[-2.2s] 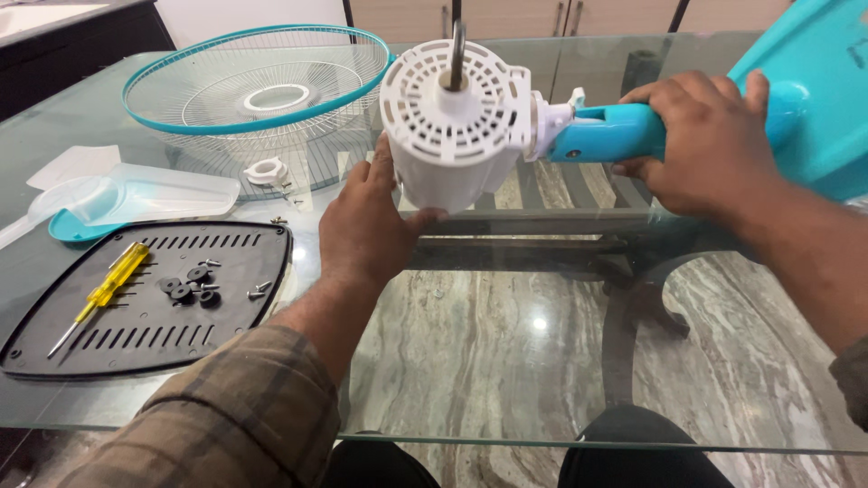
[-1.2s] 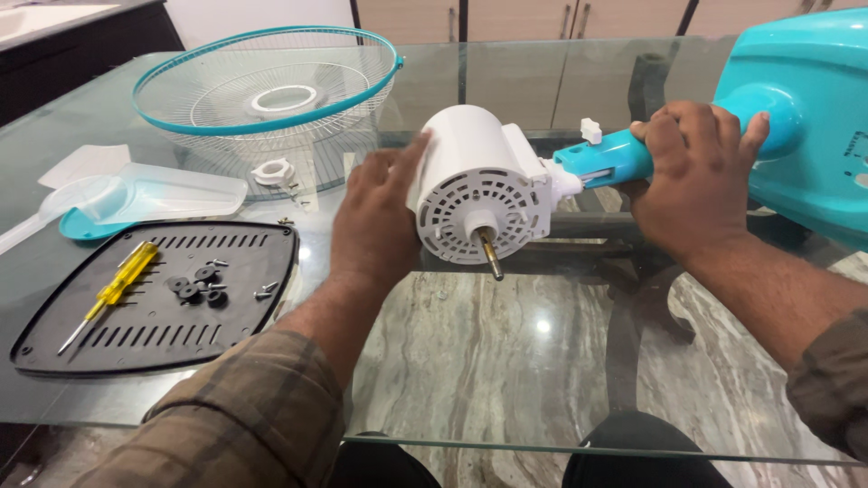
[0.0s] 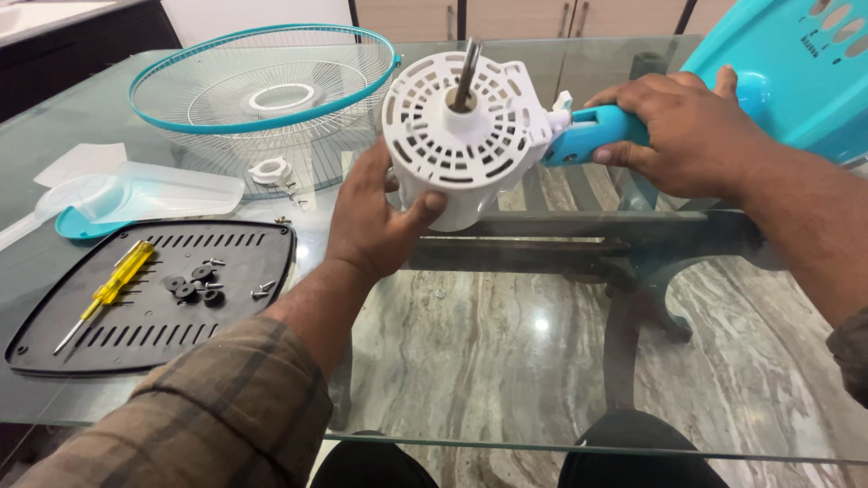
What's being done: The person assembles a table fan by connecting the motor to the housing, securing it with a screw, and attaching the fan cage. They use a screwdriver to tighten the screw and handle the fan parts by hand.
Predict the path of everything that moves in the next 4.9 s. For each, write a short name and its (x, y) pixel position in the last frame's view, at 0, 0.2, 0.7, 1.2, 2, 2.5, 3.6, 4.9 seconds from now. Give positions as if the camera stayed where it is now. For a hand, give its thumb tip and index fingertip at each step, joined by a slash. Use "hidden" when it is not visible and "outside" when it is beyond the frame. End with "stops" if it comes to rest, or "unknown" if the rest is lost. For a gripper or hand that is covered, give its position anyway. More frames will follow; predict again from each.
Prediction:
teal fan body with white motor: (627, 127) (624, 139) (624, 143) (639, 145) (618, 138) stops
left hand: (443, 190)/(412, 134) (430, 158)/(420, 144) (417, 147)/(424, 149) (405, 210)/(375, 176) (170, 288)/(167, 284) (236, 249)/(234, 245) (289, 222)/(287, 214) (609, 272)/(591, 258)
right hand: (600, 161)/(597, 105) (599, 158)/(598, 111) (582, 175)/(597, 102) (524, 156)/(570, 88) (319, 269)/(330, 243) (337, 261)/(348, 239) (343, 263)/(351, 242) (617, 284)/(622, 245)

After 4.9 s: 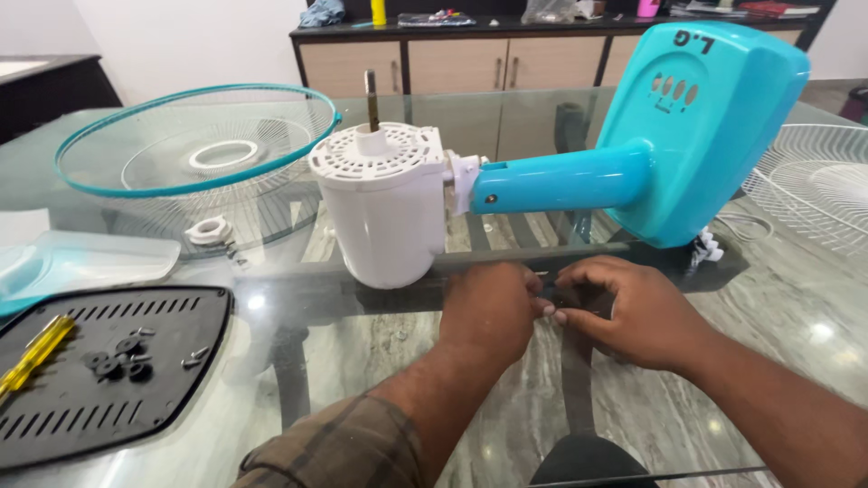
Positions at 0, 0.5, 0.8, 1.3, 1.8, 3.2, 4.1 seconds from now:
small metal screw: (239, 262) (239, 262) (239, 262) (239, 262) hidden hidden (295, 261)
left hand: (551, 308)/(535, 295) (548, 328)/(523, 279) (537, 339)/(503, 281) (534, 345)/(500, 291) (453, 353)/(426, 305) (207, 216)/(195, 214) (318, 260)/(317, 271)
right hand: (560, 319)/(562, 282) (565, 319)/(571, 282) (562, 322)/(567, 281) (553, 326)/(562, 259) (461, 342)/(450, 289) (255, 289)/(286, 249) (309, 265)/(304, 254)

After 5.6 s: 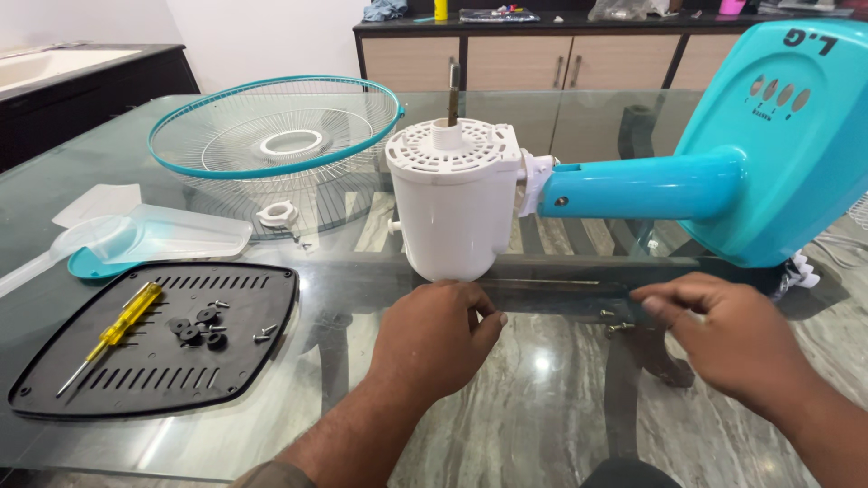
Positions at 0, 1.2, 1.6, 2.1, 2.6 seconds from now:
yellow screwdriver: (114, 332) (114, 332) (144, 315) (107, 296) (561, 324)
left hand: (497, 322)/(483, 328) (439, 325)/(430, 320) (163, 307)/(142, 291) (141, 301)/(126, 294) (559, 341)/(556, 317)
right hand: (655, 308)/(651, 301) (651, 315)/(653, 323) (545, 336)/(538, 319) (524, 355)/(518, 346) (606, 309)/(582, 311)

